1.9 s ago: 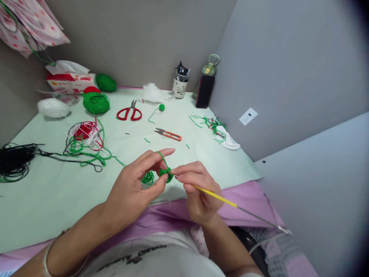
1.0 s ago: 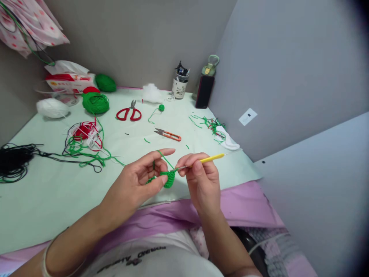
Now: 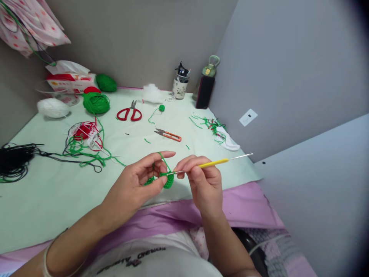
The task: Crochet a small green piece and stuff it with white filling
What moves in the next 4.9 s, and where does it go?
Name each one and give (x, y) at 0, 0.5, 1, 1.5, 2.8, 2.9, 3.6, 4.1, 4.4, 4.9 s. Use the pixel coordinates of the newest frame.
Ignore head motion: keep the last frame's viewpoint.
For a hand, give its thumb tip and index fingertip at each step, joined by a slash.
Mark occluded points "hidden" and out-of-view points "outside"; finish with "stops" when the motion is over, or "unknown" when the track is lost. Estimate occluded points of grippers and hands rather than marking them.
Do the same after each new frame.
yellow-handled crochet hook: (210, 164) (199, 213) (212, 170) (206, 166) (209, 179) (205, 197) (207, 168) (180, 214) (209, 166) (211, 180)
small green crochet piece: (168, 180) (164, 173) (166, 176) (165, 177) (162, 174) (162, 173) (167, 178) (165, 173) (164, 176) (162, 174)
left hand: (169, 173)/(173, 156) (166, 172)/(172, 154) (168, 166)/(172, 151) (172, 172)/(175, 149) (166, 172)/(173, 153) (166, 174)/(174, 154) (168, 172)/(171, 150) (170, 171)/(167, 147) (168, 167)/(171, 151) (168, 164)/(173, 156)
right hand: (193, 166)/(184, 171) (173, 186)/(158, 184) (195, 167)/(184, 170) (188, 165)/(179, 168) (185, 174)/(174, 175) (177, 183)/(166, 181) (188, 166)/(178, 167) (169, 183)/(158, 180) (192, 164)/(182, 168) (186, 172)/(177, 168)

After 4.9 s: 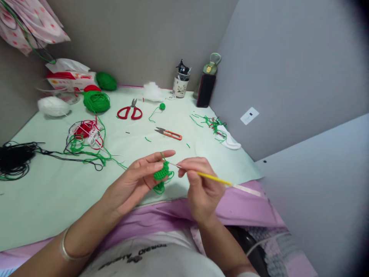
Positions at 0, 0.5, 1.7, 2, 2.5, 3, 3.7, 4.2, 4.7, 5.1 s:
yellow-handled crochet hook: (212, 178) (204, 158) (204, 163) (200, 164) (203, 158) (208, 174) (214, 174) (208, 163) (206, 176) (207, 160)
small green crochet piece: (162, 172) (168, 176) (171, 176) (171, 178) (170, 176) (165, 175) (164, 177) (165, 181) (173, 178) (168, 179)
left hand: (169, 162)/(174, 154) (167, 172)/(172, 155) (171, 172)/(175, 154) (170, 173)/(173, 152) (171, 173)/(170, 146) (167, 174)/(169, 147) (169, 169)/(171, 148) (172, 176)/(176, 150) (175, 174)/(176, 151) (172, 175)/(174, 154)
right hand: (186, 170)/(178, 166) (189, 157)/(181, 162) (185, 162)/(178, 161) (181, 164)/(173, 165) (189, 157)/(182, 161) (183, 173)/(173, 173) (192, 171)/(182, 171) (193, 162)/(184, 167) (182, 170)/(173, 169) (193, 160)/(185, 166)

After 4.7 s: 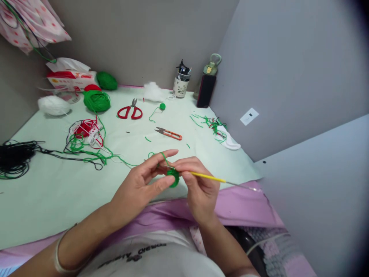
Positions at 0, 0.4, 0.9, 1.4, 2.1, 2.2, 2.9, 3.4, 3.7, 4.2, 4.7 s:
yellow-handled crochet hook: (206, 176) (208, 160) (206, 208) (210, 166) (209, 167) (204, 170) (206, 160) (212, 166) (184, 217) (205, 174) (209, 166)
small green crochet piece: (174, 178) (169, 178) (168, 172) (169, 179) (166, 179) (170, 180) (169, 179) (164, 178) (165, 169) (169, 175) (159, 174)
left hand: (176, 174)/(177, 150) (173, 175)/(175, 154) (171, 173)/(172, 150) (171, 168)/(176, 153) (170, 169)/(177, 156) (173, 170)/(176, 154) (171, 176)/(175, 153) (166, 172)/(170, 156) (169, 170)/(169, 147) (170, 168)/(174, 154) (162, 167)/(169, 161)
right hand: (183, 170)/(174, 169) (194, 160)/(186, 166) (179, 182)/(168, 179) (192, 164)/(183, 167) (191, 165)/(180, 168) (183, 168)/(174, 169) (190, 161)/(182, 166) (191, 166)/(181, 170) (170, 180)/(159, 179) (182, 167)/(175, 166) (189, 162)/(182, 164)

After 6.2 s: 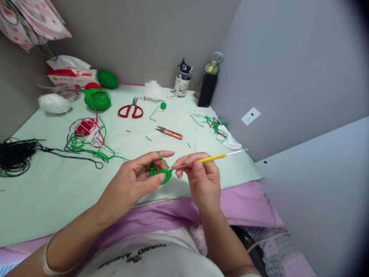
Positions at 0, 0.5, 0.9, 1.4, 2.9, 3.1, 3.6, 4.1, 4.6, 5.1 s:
yellow-handled crochet hook: (210, 159) (210, 161) (204, 195) (206, 192) (211, 191) (185, 218) (216, 182) (209, 170) (203, 157) (208, 164)
small green crochet piece: (166, 176) (167, 177) (162, 172) (168, 179) (164, 174) (165, 167) (165, 176) (170, 176) (166, 180) (175, 178)
left hand: (168, 172)/(174, 156) (171, 172)/(176, 154) (166, 170)/(174, 158) (174, 172)/(177, 151) (167, 170)/(170, 153) (167, 168)/(167, 148) (170, 168)/(172, 148) (172, 168)/(170, 145) (175, 174)/(181, 157) (176, 175)/(173, 145)
right hand: (195, 160)/(185, 164) (194, 163)/(182, 167) (177, 181)/(164, 179) (181, 179)/(173, 172) (182, 180)/(170, 176) (172, 181)/(161, 177) (192, 175)/(181, 172) (187, 167)/(180, 167) (196, 156)/(190, 165) (188, 163)/(182, 164)

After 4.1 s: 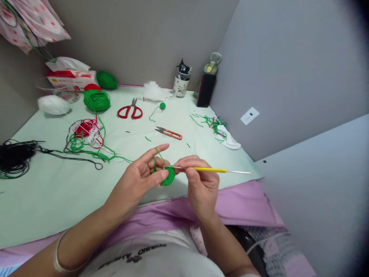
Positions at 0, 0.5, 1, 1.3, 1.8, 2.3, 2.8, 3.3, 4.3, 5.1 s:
yellow-handled crochet hook: (208, 170) (202, 157) (207, 164) (206, 157) (214, 189) (201, 208) (191, 212) (205, 165) (203, 159) (202, 210)
small green crochet piece: (169, 176) (166, 180) (174, 178) (171, 179) (166, 176) (164, 168) (166, 175) (170, 180) (171, 180) (165, 174)
left hand: (171, 168)/(169, 145) (174, 175)/(181, 157) (175, 175)/(172, 145) (173, 173)/(170, 146) (170, 171)/(169, 147) (163, 169)/(168, 147) (174, 169)/(173, 149) (173, 174)/(175, 151) (173, 174)/(179, 155) (168, 172)/(172, 158)
right hand: (186, 167)/(179, 168) (195, 156)/(189, 165) (187, 163)/(181, 164) (194, 158)/(186, 165) (188, 183)/(176, 181) (176, 183)/(167, 183) (173, 180)/(163, 175) (186, 166)/(179, 169) (187, 160)/(181, 164) (175, 187)/(164, 187)

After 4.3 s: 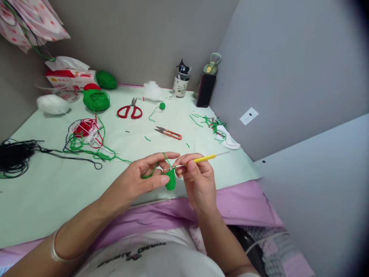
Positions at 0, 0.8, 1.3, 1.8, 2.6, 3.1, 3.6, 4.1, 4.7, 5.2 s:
yellow-handled crochet hook: (203, 158) (201, 210) (216, 179) (206, 184) (204, 162) (211, 154) (219, 146) (225, 158) (214, 159) (215, 163)
small green crochet piece: (171, 179) (165, 174) (164, 176) (167, 176) (172, 174) (222, 165) (188, 164) (185, 164) (177, 171) (173, 168)
loose green working yarn: (119, 158) (119, 158) (118, 158) (118, 159) (117, 159) (96, 152) (62, 140) (94, 143) (89, 145) (92, 147)
right hand: (187, 160)/(181, 164) (174, 186)/(164, 186) (193, 174)/(183, 173) (180, 176)/(172, 173) (190, 161)/(183, 164) (234, 145)/(225, 152) (207, 145)/(197, 152) (205, 153)/(195, 156) (195, 157)/(186, 160) (195, 159)/(186, 162)

